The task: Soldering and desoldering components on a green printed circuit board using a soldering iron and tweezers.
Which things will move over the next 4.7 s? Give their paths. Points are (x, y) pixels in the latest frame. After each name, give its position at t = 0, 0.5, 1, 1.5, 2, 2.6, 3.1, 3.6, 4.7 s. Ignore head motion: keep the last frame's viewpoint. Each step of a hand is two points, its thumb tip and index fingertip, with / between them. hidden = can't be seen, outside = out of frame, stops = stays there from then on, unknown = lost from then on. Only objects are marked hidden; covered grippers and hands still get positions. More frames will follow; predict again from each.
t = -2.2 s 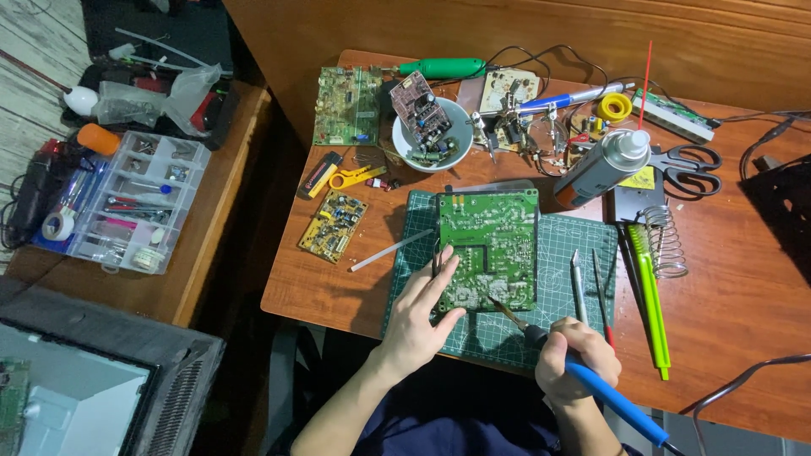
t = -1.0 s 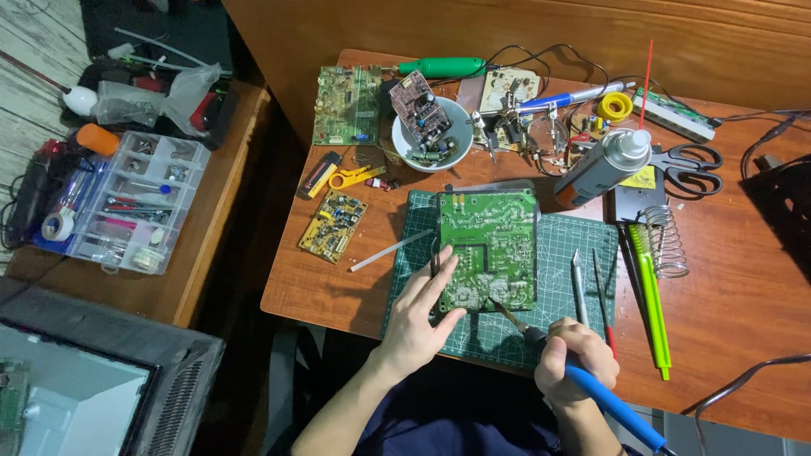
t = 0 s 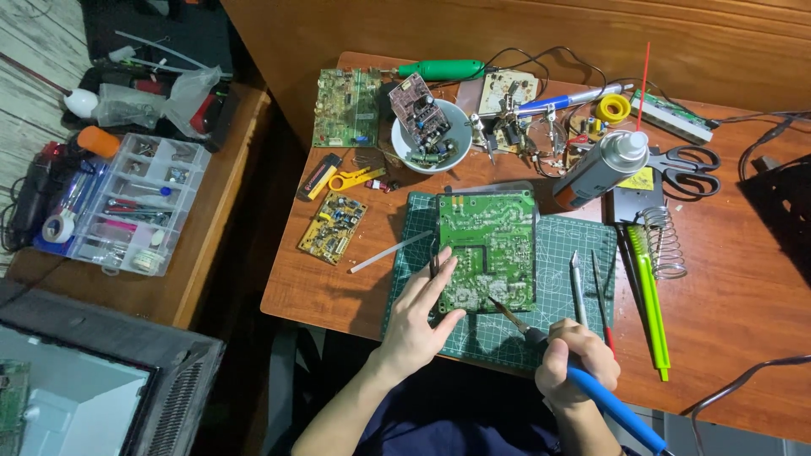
right hand: (558, 340)/(557, 351) (554, 338)/(552, 346) (552, 338)/(551, 347) (554, 340)/(552, 349) (542, 349)/(542, 356) (539, 348)/(537, 351) (542, 349)/(540, 353) (547, 342)/(544, 346) (560, 349)/(554, 349)

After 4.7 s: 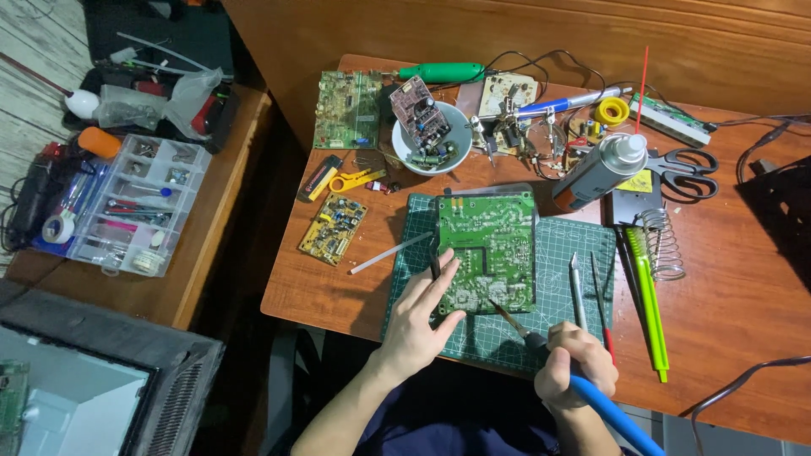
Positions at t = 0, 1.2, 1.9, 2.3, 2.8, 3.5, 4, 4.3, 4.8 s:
right hand: (560, 350)/(553, 350) (537, 351)/(534, 359) (545, 344)/(541, 354) (545, 340)/(541, 354) (544, 340)/(540, 353) (548, 344)/(543, 356) (556, 355)/(548, 361) (561, 357)/(553, 360) (546, 354)/(542, 362)

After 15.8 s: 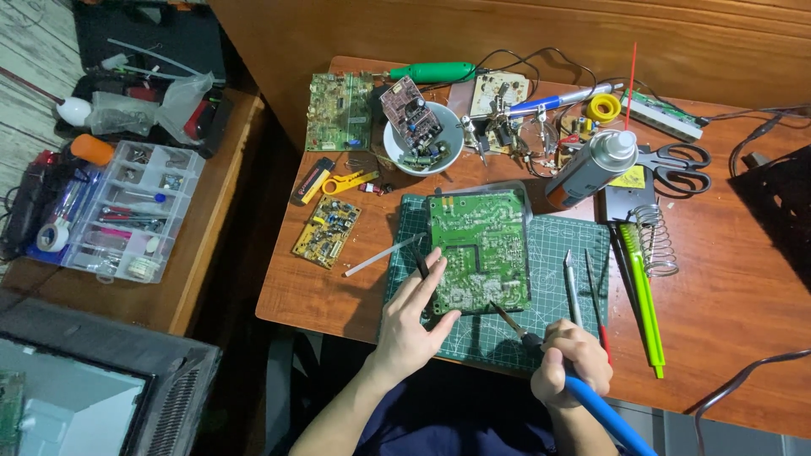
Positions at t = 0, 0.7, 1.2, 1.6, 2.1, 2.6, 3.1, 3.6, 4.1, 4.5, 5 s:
blue-handled soldering iron: (572, 383) (576, 387) (569, 386) (568, 384) (566, 382) (565, 385) (561, 388) (568, 385) (568, 374) (581, 382) (619, 356)
right hand: (552, 350)/(546, 356) (560, 355)/(555, 356) (546, 351)/(543, 360) (547, 349)/(543, 355) (543, 349)/(540, 353) (542, 349)/(538, 355) (539, 353)/(533, 358) (549, 350)/(542, 353) (550, 338)/(544, 350) (567, 352)/(558, 350) (605, 337)/(592, 330)

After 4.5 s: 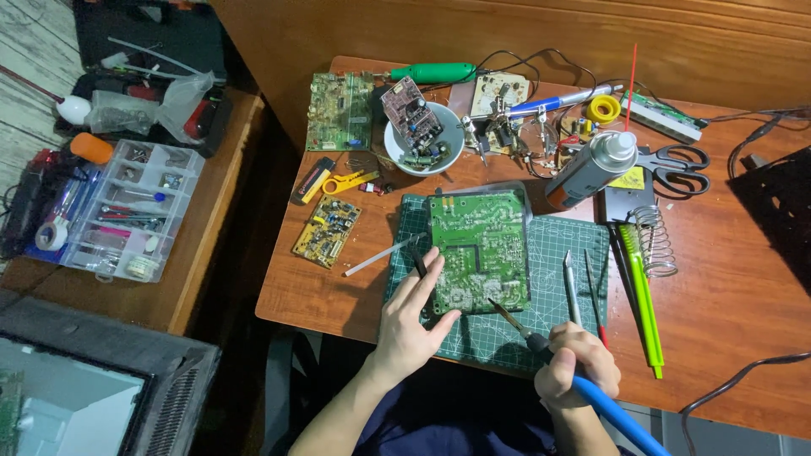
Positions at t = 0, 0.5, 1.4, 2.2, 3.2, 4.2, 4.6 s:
blue-handled soldering iron: (580, 383) (618, 356) (620, 344) (620, 358) (619, 356) (596, 363) (585, 366)
black tweezers: (419, 262) (416, 267) (482, 336) (497, 332) (502, 332) (466, 301) (461, 302)
left hand: (458, 310)/(440, 259) (457, 306)/(437, 263) (487, 344)/(484, 329) (495, 334)/(499, 325) (497, 335)/(500, 327) (454, 306)/(460, 296) (453, 306)/(459, 296)
right hand: (566, 352)/(558, 350) (604, 337)/(591, 330) (589, 346)/(591, 309) (597, 342)/(609, 328) (596, 338)/(608, 326) (573, 342)/(580, 331) (564, 345)/(567, 337)

